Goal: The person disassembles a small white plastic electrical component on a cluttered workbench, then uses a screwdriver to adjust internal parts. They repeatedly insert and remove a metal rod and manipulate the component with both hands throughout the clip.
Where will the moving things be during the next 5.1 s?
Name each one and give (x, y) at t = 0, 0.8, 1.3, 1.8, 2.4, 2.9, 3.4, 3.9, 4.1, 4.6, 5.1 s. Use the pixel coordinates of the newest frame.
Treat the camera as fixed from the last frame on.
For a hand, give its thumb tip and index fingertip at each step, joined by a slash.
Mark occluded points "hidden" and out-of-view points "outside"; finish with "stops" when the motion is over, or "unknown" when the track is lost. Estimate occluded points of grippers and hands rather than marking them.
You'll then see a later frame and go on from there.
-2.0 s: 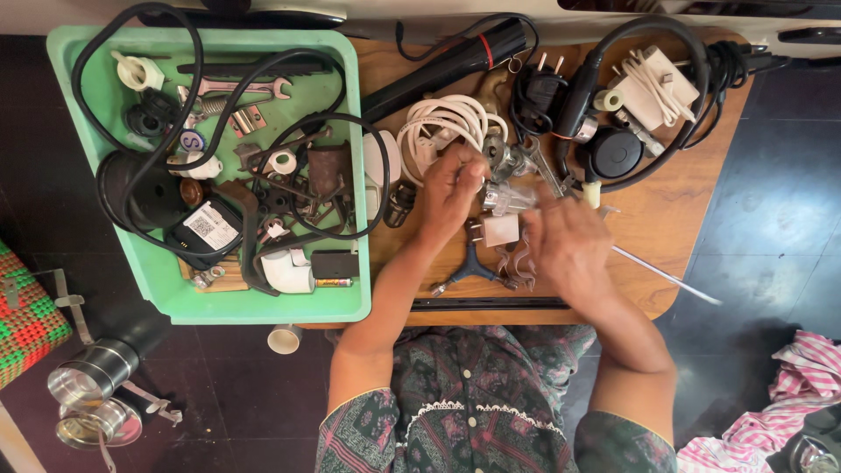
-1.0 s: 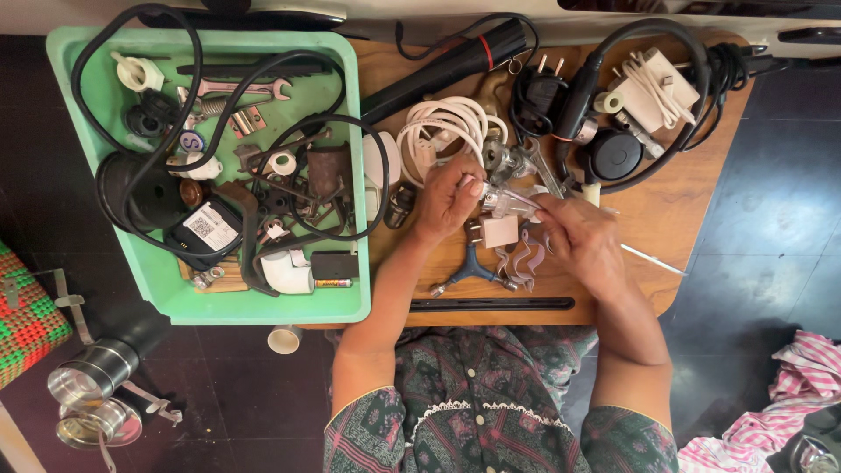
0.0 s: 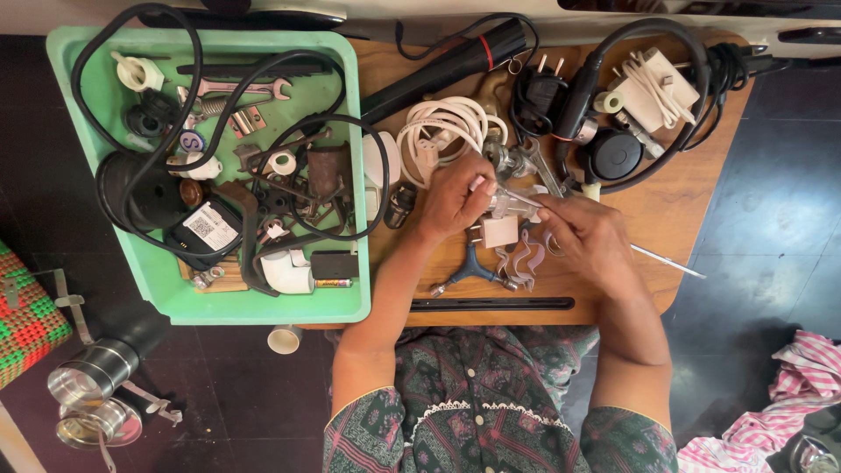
small chrome ring fitting: (482, 185) hidden hidden (487, 187) hidden hidden (489, 179) (482, 165) (491, 173) (496, 175) (474, 176)
long thin metal rod: (599, 233) (591, 246) (624, 265) (648, 285) (603, 277) (621, 264) (668, 283) (630, 262) (602, 256) (660, 260) (629, 222)
left hand: (492, 181)/(487, 179) (509, 212)/(498, 212) (498, 176)/(490, 182) (492, 171)/(487, 184) (492, 192)/(489, 194) (500, 193)/(498, 191) (486, 165)/(490, 176) (480, 179)/(488, 144) (494, 198)/(500, 152) (500, 199)/(509, 161) (465, 178)/(492, 169)
right hand: (544, 212)/(542, 200) (541, 232)/(534, 236) (528, 215)/(549, 214) (524, 217)/(551, 216) (525, 227)/(533, 237) (527, 223)/(534, 223) (551, 202)/(552, 201) (532, 208)/(536, 181) (541, 214)/(550, 198) (553, 206)/(556, 192) (534, 217)/(517, 200)

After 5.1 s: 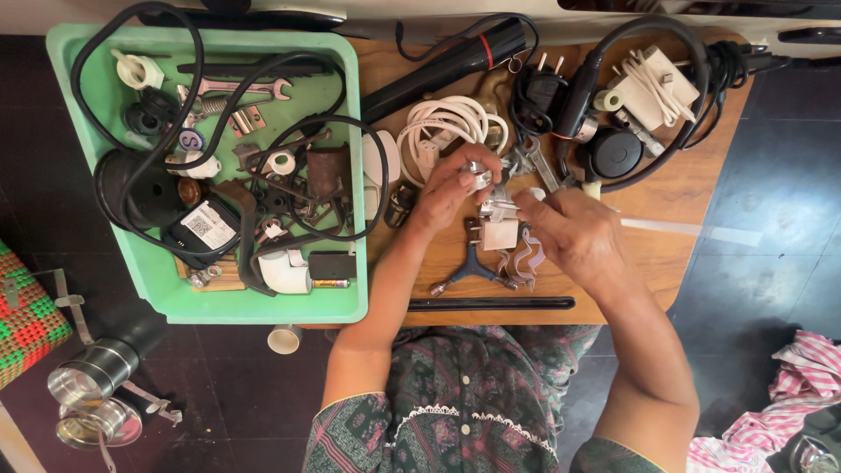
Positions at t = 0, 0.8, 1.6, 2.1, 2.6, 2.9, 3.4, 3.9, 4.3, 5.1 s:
small chrome ring fitting: (476, 176) (482, 198) hidden hidden (494, 210) (481, 195) (476, 171) stops
long thin metal rod: (631, 222) (636, 263) (621, 273) (663, 289) (673, 300) (673, 274) (642, 126) (659, 116) stops
dark Y-shaped socket wrench: (472, 265) (472, 265) (472, 265) (472, 265) (472, 265) (472, 265) (472, 265) (472, 265) (469, 266) (508, 272)
left hand: (466, 178)/(494, 169) (481, 169)/(495, 184) (497, 207)/(497, 204) (494, 182)/(499, 190) (500, 173)/(499, 208) (474, 163)/(495, 187) (489, 181)/(493, 159) (498, 189)/(497, 158) stops
right hand: (535, 217)/(519, 200) (519, 222)/(522, 201) (528, 230)/(521, 239) (518, 225)/(540, 232) (553, 214)/(553, 217) (540, 208)/(536, 192) (525, 191)/(507, 159) (503, 282)/(487, 246) (496, 291)/(486, 261) (536, 207)/(547, 206)

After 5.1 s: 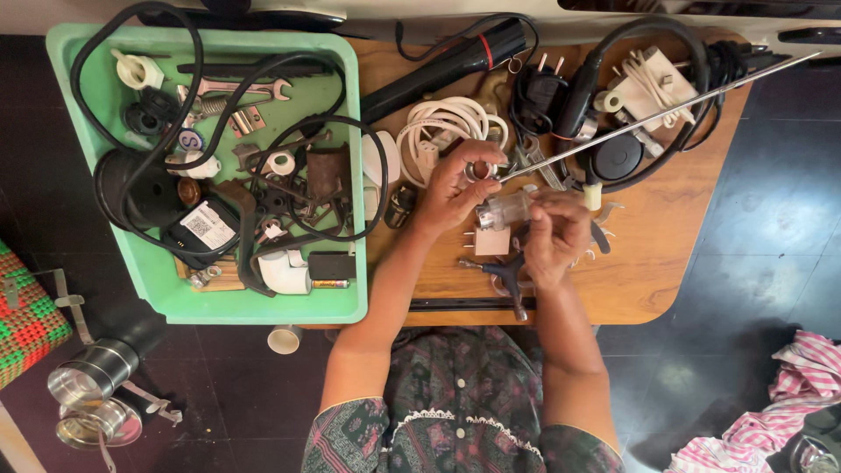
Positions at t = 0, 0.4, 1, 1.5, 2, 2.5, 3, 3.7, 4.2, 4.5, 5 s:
small chrome ring fitting: (480, 169) (482, 166) (494, 163) (480, 179) (484, 196) (486, 196) (491, 186) (493, 191) (504, 186) (496, 186) (505, 180)
dark Y-shaped socket wrench: (507, 272) (511, 272) (576, 269) (572, 221) (558, 221) (556, 222) (559, 227) (555, 234) (558, 233) (552, 231) (564, 230)
left hand: (499, 186)/(498, 161) (501, 181)/(499, 154) (501, 185)/(499, 149) (466, 180)/(490, 166) (485, 194)/(490, 191) (496, 195)/(500, 182) (492, 194)/(507, 167) (491, 192)/(505, 186) (507, 214)/(515, 169) (497, 202)/(502, 169) (507, 201)/(510, 167)
right hand: (535, 206)/(546, 206) (491, 277)/(502, 252) (555, 269)/(567, 251) (538, 202)/(552, 187) (525, 209)/(533, 194) (528, 205)/(537, 191) (519, 212)/(533, 194) (519, 215)/(528, 200) (535, 218)/(537, 203) (519, 219)/(529, 202) (540, 208)/(531, 204)

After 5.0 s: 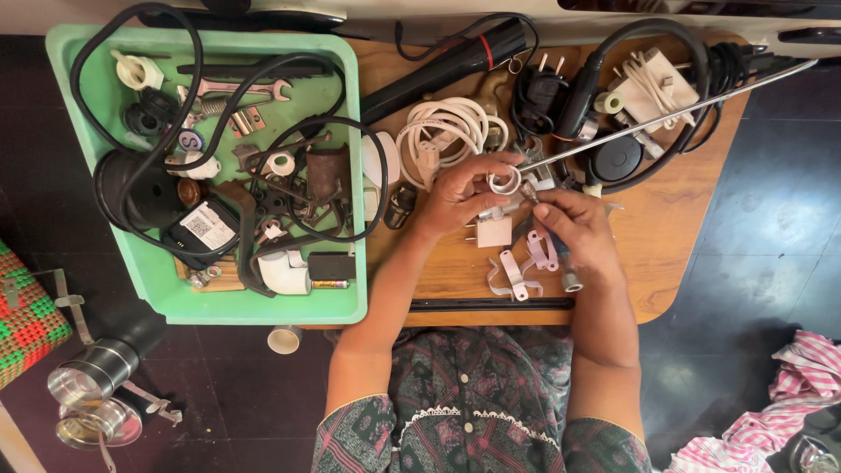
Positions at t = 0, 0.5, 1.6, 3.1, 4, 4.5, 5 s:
dark Y-shaped socket wrench: (562, 229) (539, 240) (562, 230) (549, 230) (540, 233) (527, 225) (513, 230)
left hand: (506, 200)/(509, 166) (498, 213)/(495, 176) (507, 200)/(517, 160) (501, 205)/(506, 162) (503, 192)/(510, 155) stops
right hand: (539, 207)/(529, 203) (507, 230)/(511, 214) (539, 208)/(531, 201) (524, 218)/(527, 201) (523, 209)/(537, 196) (514, 202)/(527, 190) (499, 210)/(510, 197)

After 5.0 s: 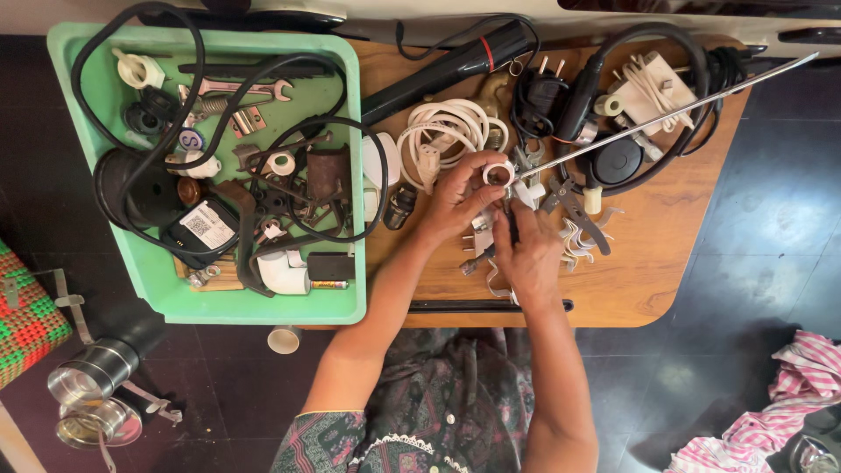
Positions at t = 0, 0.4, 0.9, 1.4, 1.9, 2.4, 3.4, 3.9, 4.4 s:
small chrome ring fitting: (498, 175) (496, 168) (511, 164) (508, 169) (501, 174) (508, 185) (512, 197) (508, 200) (508, 207)
dark Y-shaped socket wrench: (515, 234) (520, 231) (541, 221) (548, 221) (558, 225) (562, 231) (562, 234) (562, 248) (554, 254)
left hand: (500, 192)/(503, 159) (498, 184)/(499, 150) (514, 181)/(518, 145) (510, 184)/(512, 149) (499, 187)/(508, 156) (508, 197)/(517, 163) (510, 213)/(514, 190) (509, 206)/(514, 186) (513, 211)/(518, 198)
right hand: (501, 214)/(512, 200) (503, 207)/(513, 195) (515, 207)/(524, 191) (525, 206)/(534, 192) (534, 212)/(540, 199) (530, 217)/(539, 195) (534, 221)/(542, 210) (529, 226)/(539, 209) (525, 241)/(522, 232)

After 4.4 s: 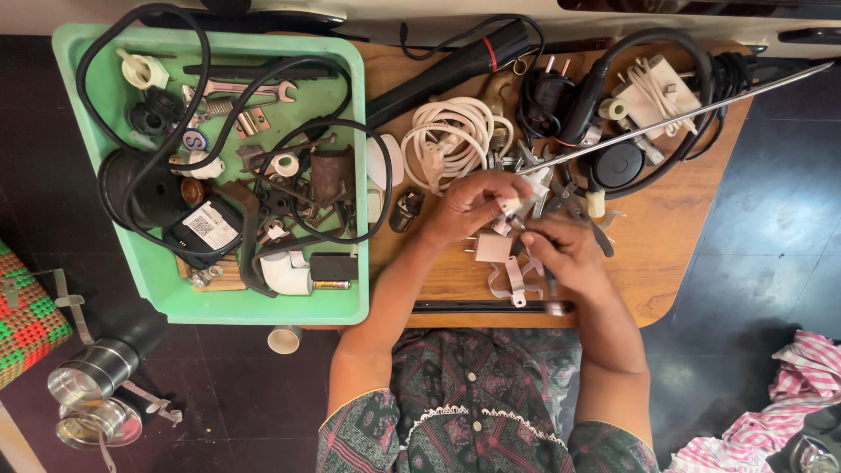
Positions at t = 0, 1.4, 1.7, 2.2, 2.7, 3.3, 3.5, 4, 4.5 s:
small chrome ring fitting: (509, 204) (508, 194) (512, 196) (513, 192) (513, 194) (505, 194) (517, 197) (509, 194) (502, 186)
dark Y-shaped socket wrench: (555, 251) (571, 237) (553, 242) (559, 239) (549, 241) (549, 241) (541, 244) (552, 239) (552, 239)
left hand: (514, 208)/(519, 194) (511, 218)/(510, 177) (506, 214)/(516, 170) (514, 213)/(518, 176) (509, 205)/(520, 177) (512, 215)/(504, 175) (510, 203)/(524, 181) (511, 215)/(512, 182) (505, 200)/(501, 171)
right hand: (525, 238)/(523, 229) (539, 214)/(550, 199) (525, 225)/(534, 211) (526, 218)/(537, 202) (523, 228)/(527, 215) (519, 224)/(529, 209) (511, 228)/(521, 214) (529, 230)/(537, 213) (528, 225)/(538, 211)

